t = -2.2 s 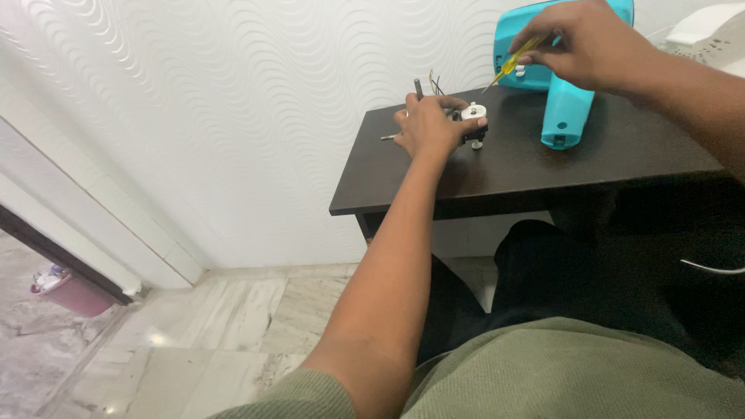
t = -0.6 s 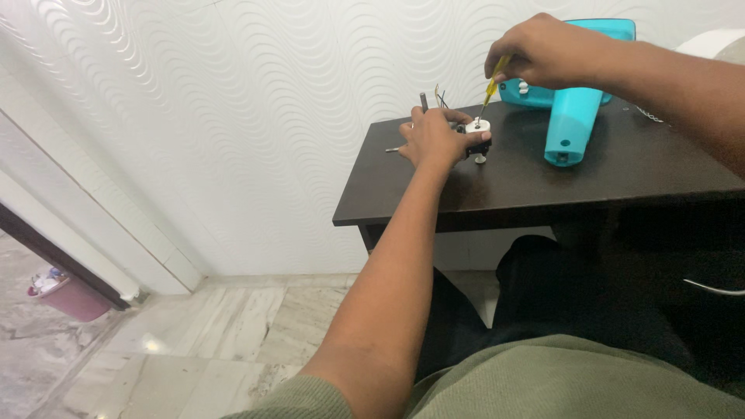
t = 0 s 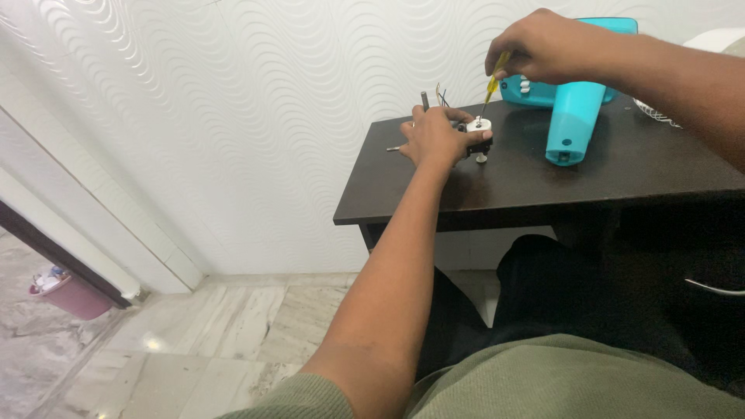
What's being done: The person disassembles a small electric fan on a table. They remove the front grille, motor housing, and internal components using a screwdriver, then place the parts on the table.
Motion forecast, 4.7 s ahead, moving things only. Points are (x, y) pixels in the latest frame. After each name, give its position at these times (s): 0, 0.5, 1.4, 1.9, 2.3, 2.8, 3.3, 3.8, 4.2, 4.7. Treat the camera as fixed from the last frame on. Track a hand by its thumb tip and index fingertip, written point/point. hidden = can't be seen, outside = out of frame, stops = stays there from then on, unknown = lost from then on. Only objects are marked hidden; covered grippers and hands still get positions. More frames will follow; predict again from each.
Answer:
yellow screwdriver: (492, 84) (488, 86) (488, 85) (479, 82) (482, 83) (481, 82) (484, 78) (486, 73) (478, 76) (480, 82)
right hand: (504, 71)/(495, 64) (495, 75)/(494, 67) (487, 71)/(509, 65) (468, 77)/(492, 53) (471, 57)/(471, 49) (465, 65)/(499, 60) (478, 55)/(473, 40) (484, 42)/(472, 33) (472, 51)/(467, 40) (472, 58)/(470, 49)

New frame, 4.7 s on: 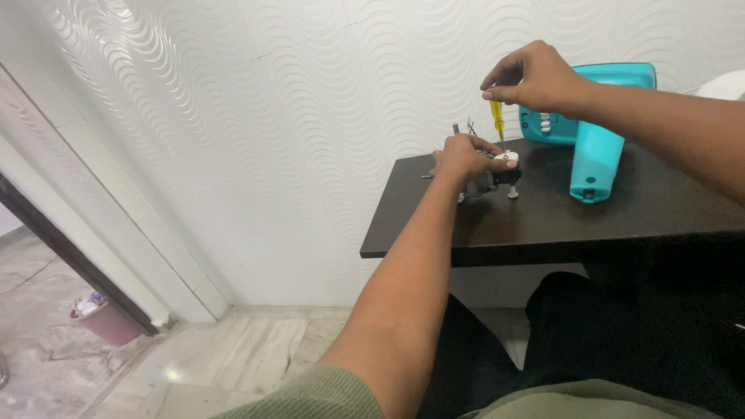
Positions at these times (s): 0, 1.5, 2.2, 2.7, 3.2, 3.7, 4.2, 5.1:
yellow screwdriver: (498, 119) (504, 115) (507, 117) (507, 122) (546, 152) (563, 192) stops
fan motor with white vented plate: (482, 179) (482, 178) (485, 178) (485, 180) (495, 174) (497, 177) (507, 189) (502, 191)
left hand: (516, 169)/(498, 155) (516, 166)/(500, 154) (516, 166)/(504, 155) (520, 171)/(506, 157) (536, 191)/(507, 157) (527, 217)/(525, 187) (514, 164)/(481, 150) (543, 176)/(513, 165)
right hand: (491, 97)/(489, 89) (502, 90)/(496, 81) (504, 102)/(498, 90) (494, 109)/(510, 97) (540, 150)/(563, 137) (556, 199)/(558, 184) (553, 203)/(553, 189) (554, 200)/(553, 189)

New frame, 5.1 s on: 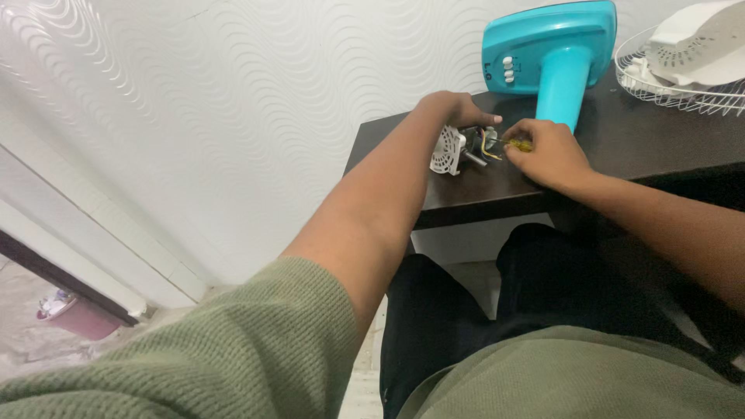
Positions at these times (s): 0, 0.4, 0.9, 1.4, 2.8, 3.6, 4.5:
yellow screwdriver: (518, 144) (520, 145) (520, 145) (519, 144) (490, 144) (495, 144) (612, 122)
fan motor with white vented plate: (463, 147) (449, 146) (448, 146) (448, 146) (441, 149) (440, 150) (440, 142)
left hand: (501, 126)/(473, 119) (483, 128)/(469, 134) (484, 128)/(463, 128) (483, 127)/(467, 127) (475, 128)/(449, 128) (476, 128)/(450, 125) (432, 66)/(423, 77)
right hand: (510, 149)/(509, 138) (509, 149)/(508, 141) (508, 148)/(506, 141) (502, 146)/(501, 140) (498, 155)/(505, 150) (492, 135)/(490, 153) (613, 136)/(626, 105)

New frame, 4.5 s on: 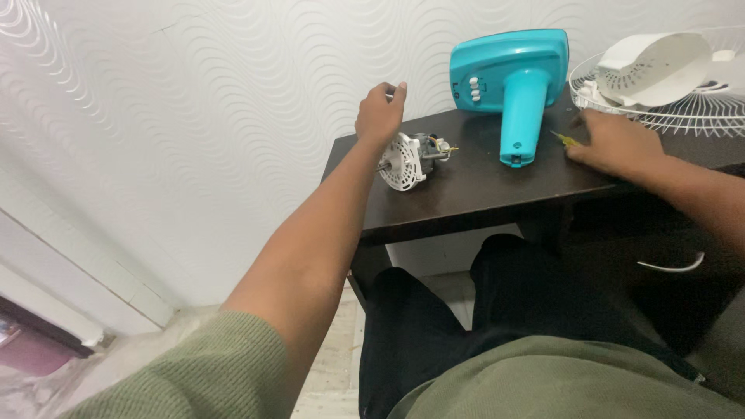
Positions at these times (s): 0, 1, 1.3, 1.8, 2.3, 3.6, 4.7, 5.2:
fan motor with white vented plate: (413, 158) (451, 153) (468, 147) (457, 150) (457, 150) (439, 139) (456, 127) (454, 79)
white plastic motor housing: (652, 70) (657, 71) (662, 45) (454, 83) (351, 119) (352, 145) (369, 147) (381, 149)
left hand: (405, 86)/(396, 96) (414, 116)/(396, 110) (438, 124)/(418, 107) (381, 103)/(380, 94) (351, 134)/(311, 127) (366, 174)/(314, 147) (381, 182)/(345, 144) (387, 194)/(359, 142)
right hand: (571, 155)/(581, 127) (694, 58)/(716, 45) (687, 46)/(703, 42) (512, 46)/(509, 37) (478, 111)/(448, 74) (423, 164)/(457, 111) (464, 115)/(477, 95) (475, 57)/(469, 56)

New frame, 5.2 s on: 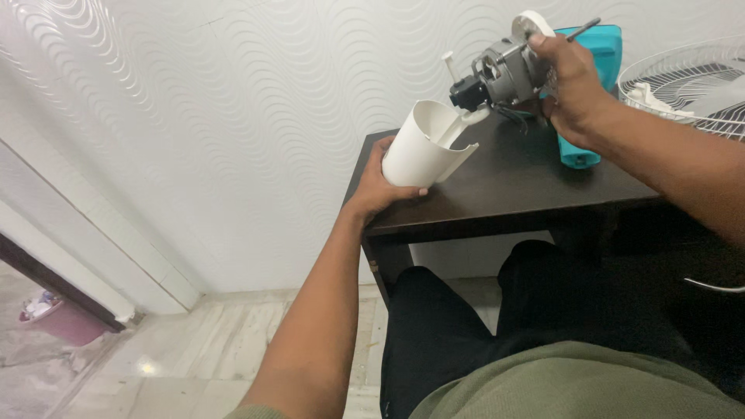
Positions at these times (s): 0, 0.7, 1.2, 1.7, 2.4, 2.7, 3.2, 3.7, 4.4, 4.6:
fan motor with white vented plate: (510, 72) (504, 78) (493, 89) (456, 104) (431, 119) (440, 124) (470, 128) (432, 121) (433, 131) (430, 133)
white plastic motor housing: (427, 147) (423, 146) (425, 147) (433, 153) (427, 158) (430, 156) (441, 155) (441, 156) (437, 159) (435, 160)
left hand: (426, 193)/(398, 138) (424, 193)/(395, 139) (425, 194)/(397, 138) (431, 199)/(402, 142) (430, 202)/(408, 145) (432, 202)/(409, 142) (439, 201)/(417, 146) (450, 194)/(421, 149) (457, 148)/(388, 113) (441, 141)/(382, 106)
right hand: (536, 48)/(525, 47) (525, 44)/(500, 46) (500, 102)/(522, 20) (447, 115)/(457, 42) (420, 154)/(433, 87) (434, 157)/(440, 92) (462, 146)/(474, 101) (428, 145)/(437, 99) (437, 105)/(452, 95) (450, 127)/(439, 109)

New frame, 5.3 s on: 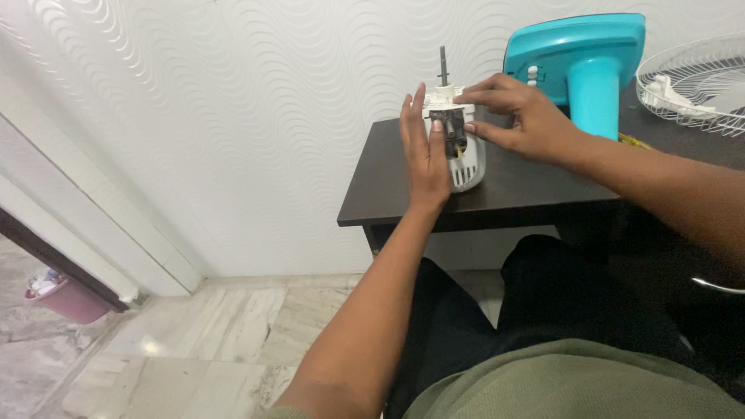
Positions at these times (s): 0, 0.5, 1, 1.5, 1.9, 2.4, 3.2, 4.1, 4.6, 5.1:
left hand: (435, 124)/(420, 87) (438, 129)/(426, 109) (441, 121)/(423, 115) (446, 134)/(436, 125) (446, 136)/(428, 127) (446, 141)/(432, 123) (445, 146)/(429, 123) (447, 139)/(419, 112) (443, 144)/(423, 117) (441, 123)/(424, 120)
right hand: (472, 133)/(459, 103) (470, 132)/(465, 107) (472, 135)/(466, 110) (465, 116)/(475, 105) (466, 123)/(474, 108) (466, 130)/(467, 113) (468, 124)/(467, 108) (463, 129)/(465, 110) (462, 131)/(465, 110) (457, 134)/(465, 108)

